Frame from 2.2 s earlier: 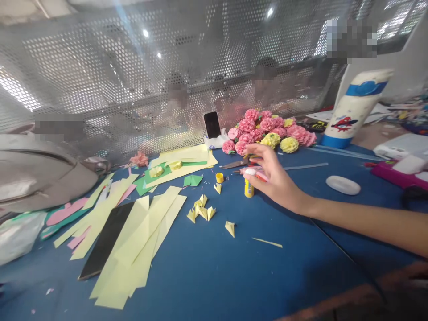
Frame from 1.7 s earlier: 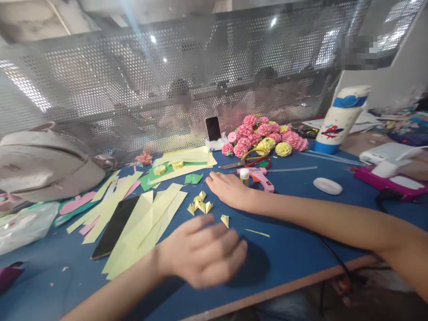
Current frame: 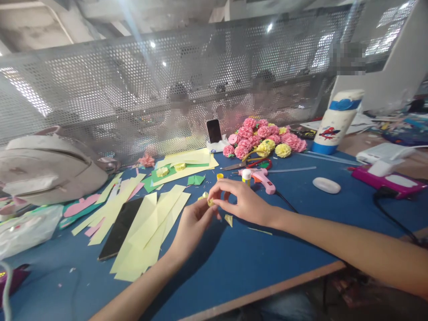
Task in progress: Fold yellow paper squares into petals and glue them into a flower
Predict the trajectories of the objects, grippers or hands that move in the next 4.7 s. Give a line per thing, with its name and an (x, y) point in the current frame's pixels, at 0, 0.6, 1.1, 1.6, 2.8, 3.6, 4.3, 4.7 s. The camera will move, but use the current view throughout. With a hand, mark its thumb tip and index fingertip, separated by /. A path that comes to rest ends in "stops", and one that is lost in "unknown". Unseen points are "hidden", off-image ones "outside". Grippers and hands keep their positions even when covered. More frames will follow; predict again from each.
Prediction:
folded yellow paper petal: (211, 202) (210, 208) (210, 210) (209, 211) (210, 212) stops
left hand: (221, 204)/(221, 209) (219, 210)/(220, 226) (222, 213)/(226, 235) (219, 212)/(226, 237) (220, 214)/(224, 238) (219, 211)/(222, 233) (213, 211)/(212, 227) (220, 219)/(216, 230)
right hand: (216, 199)/(211, 201) (214, 207)/(211, 205) (213, 208)/(214, 209) (214, 211)/(214, 213) (211, 214)/(215, 207) (211, 211)/(220, 211) (211, 209)/(213, 209) (211, 220)/(217, 215)

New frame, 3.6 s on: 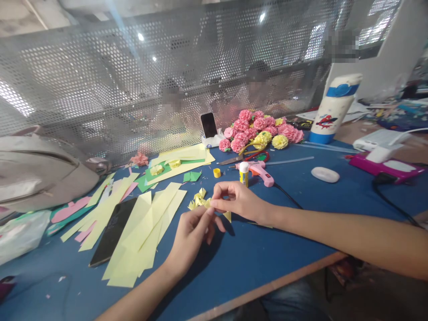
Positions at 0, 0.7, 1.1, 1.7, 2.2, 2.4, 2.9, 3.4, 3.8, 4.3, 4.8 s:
folded yellow paper petal: (208, 204) (209, 206) (210, 206) (212, 206) (212, 213) (213, 214) (212, 211) (214, 197) (213, 196) stops
folded yellow paper petal: (227, 216) (227, 216) (227, 216) (227, 216) (227, 216) (227, 216) (227, 216) (227, 219) (226, 222) (202, 204) (197, 201)
left hand: (216, 207)/(221, 229) (210, 207)/(210, 224) (218, 215)/(214, 227) (207, 205)/(211, 222) (208, 209)/(217, 212) (209, 210)/(219, 210) (214, 209)/(219, 216) (229, 224)/(227, 217) (229, 221)/(222, 219) (211, 202)/(205, 202) (210, 202)/(203, 200)
right hand: (208, 207)/(217, 206) (208, 205)/(210, 205) (208, 217)/(214, 210) (210, 196)/(209, 202) (212, 217)/(211, 211) (212, 218)/(212, 214) (212, 216)/(212, 212) (213, 201)/(213, 198) (211, 201)/(212, 198) (210, 198)/(210, 197) (208, 198)/(210, 197)

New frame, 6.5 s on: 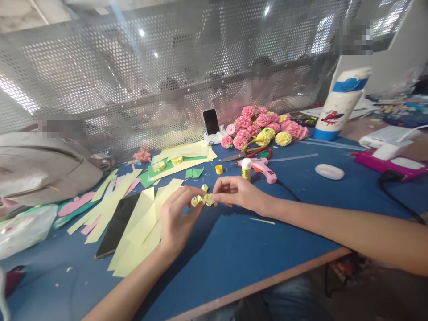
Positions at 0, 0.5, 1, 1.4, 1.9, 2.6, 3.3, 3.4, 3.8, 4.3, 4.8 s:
folded yellow paper petal: (196, 200) (201, 202) (209, 198) (209, 198) (209, 199) (211, 201) (205, 195) (207, 195) (212, 201) stops
left hand: (203, 198)/(206, 198) (210, 198)/(207, 200) (215, 200)/(213, 209) (214, 198)/(216, 210) (214, 200)/(216, 208) (213, 200)/(217, 208) (213, 198)/(215, 198) (214, 199)/(215, 199) (218, 204)/(217, 200) stops
right hand: (209, 198)/(216, 198) (210, 196)/(215, 194) (212, 198)/(211, 196) (214, 195)/(212, 198) (214, 199)/(217, 204) (215, 197)/(215, 200) (216, 194)/(210, 193) (216, 193)/(212, 189) (214, 198)/(215, 200) (214, 205)/(212, 203) (212, 195)/(216, 199)

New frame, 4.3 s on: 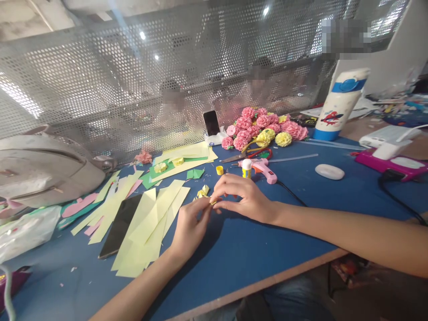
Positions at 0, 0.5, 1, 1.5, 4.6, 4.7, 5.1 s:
yellow glue stick: (247, 169) (247, 169) (247, 169) (247, 169) (247, 169) (247, 169) (240, 177)
folded yellow paper petal: (213, 203) (213, 200) (213, 196) (232, 217) (240, 219) stops
folded yellow paper petal: (213, 203) (213, 200) (213, 196) (232, 217) (240, 219) stops
left hand: (219, 207)/(217, 204) (220, 205)/(218, 203) (220, 205)/(219, 206) (234, 242)/(233, 231) unknown
right hand: (215, 205)/(212, 203) (213, 195)/(217, 200) (212, 198)/(214, 197) (230, 214)/(229, 215) (255, 178)/(261, 174) (251, 178)/(251, 168) (242, 182)/(235, 180)

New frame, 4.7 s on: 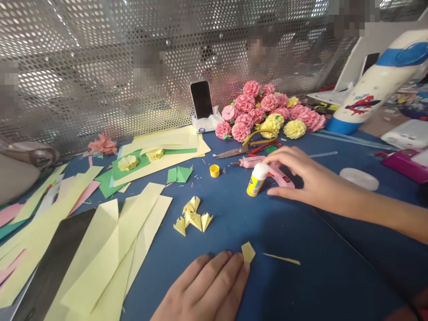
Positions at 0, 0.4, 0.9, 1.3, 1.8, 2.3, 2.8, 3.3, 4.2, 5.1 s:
yellow glue stick: (257, 180) (258, 201) (258, 234) (260, 248) (257, 235) (288, 192) (250, 180) (240, 180) (253, 187) (253, 187)
folded yellow paper petal: (206, 221) (206, 221) (206, 221) (206, 221) (206, 221) (206, 221) (206, 221) (219, 231) (223, 212) (225, 223)
left hand: (234, 298)/(250, 266) (239, 304)/(252, 266) (243, 309)/(251, 269) (250, 318)/(251, 269) (244, 312)/(252, 270) (239, 303)/(250, 272) (206, 222)/(206, 214) (219, 231)/(216, 219) (222, 211)/(219, 198) (228, 218)/(223, 205)
right hand: (265, 191)/(263, 174) (260, 208)/(246, 199) (248, 258)/(250, 245) (253, 270)/(256, 259) (251, 254)/(253, 245) (279, 199)/(274, 191) (248, 180)/(240, 187) (234, 189)/(237, 179) (227, 214)/(230, 210) (239, 234)/(237, 233)

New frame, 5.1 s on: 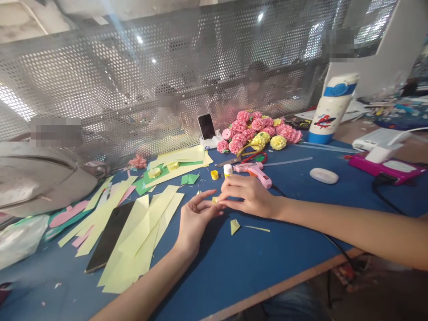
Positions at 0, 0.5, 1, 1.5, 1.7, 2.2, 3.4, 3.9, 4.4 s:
folded yellow paper petal: (215, 200) (218, 201) (218, 201) (217, 202) (218, 204) (222, 206) (219, 204) (224, 209) (219, 216)
left hand: (218, 198)/(217, 193) (220, 200)/(218, 194) (219, 199)/(217, 194) (214, 198)/(214, 195) (216, 200)/(216, 198) (221, 204)/(220, 208) (216, 199)/(216, 198) (218, 201)/(219, 200) (222, 202)/(220, 197)
right hand: (221, 201)/(222, 204) (219, 200)/(223, 200) (219, 199)/(225, 200) (218, 200)/(222, 202) (217, 206)/(224, 205) (218, 214)/(225, 208) (221, 205)/(225, 207) (221, 205)/(228, 208) (222, 219)/(220, 215)

